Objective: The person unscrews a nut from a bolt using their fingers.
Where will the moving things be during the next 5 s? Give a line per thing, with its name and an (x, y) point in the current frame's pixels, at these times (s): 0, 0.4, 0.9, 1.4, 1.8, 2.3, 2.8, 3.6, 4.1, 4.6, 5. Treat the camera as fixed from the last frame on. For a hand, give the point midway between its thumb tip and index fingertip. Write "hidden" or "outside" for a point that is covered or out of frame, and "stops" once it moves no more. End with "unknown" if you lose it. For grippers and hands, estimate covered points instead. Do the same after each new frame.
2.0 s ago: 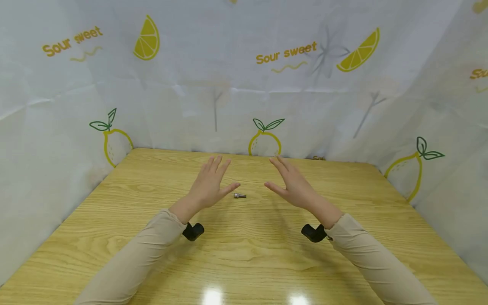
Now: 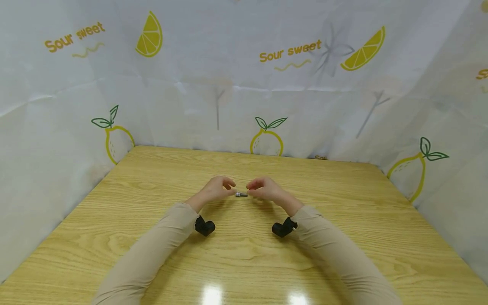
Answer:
silver metal bolt: (242, 194) (242, 194) (241, 196) (242, 195) (244, 187) (250, 183) (252, 182) (255, 184) stops
small silver nut: (239, 194) (239, 194) (238, 196) (239, 195) (242, 187) (247, 183) (250, 182) (254, 184) stops
left hand: (242, 189) (244, 194) (243, 197) (244, 196) (248, 189) (252, 182) (254, 182) (258, 185) stops
right hand: (252, 191) (251, 195) (251, 197) (251, 198) (254, 191) (258, 185) (262, 183) (262, 187) stops

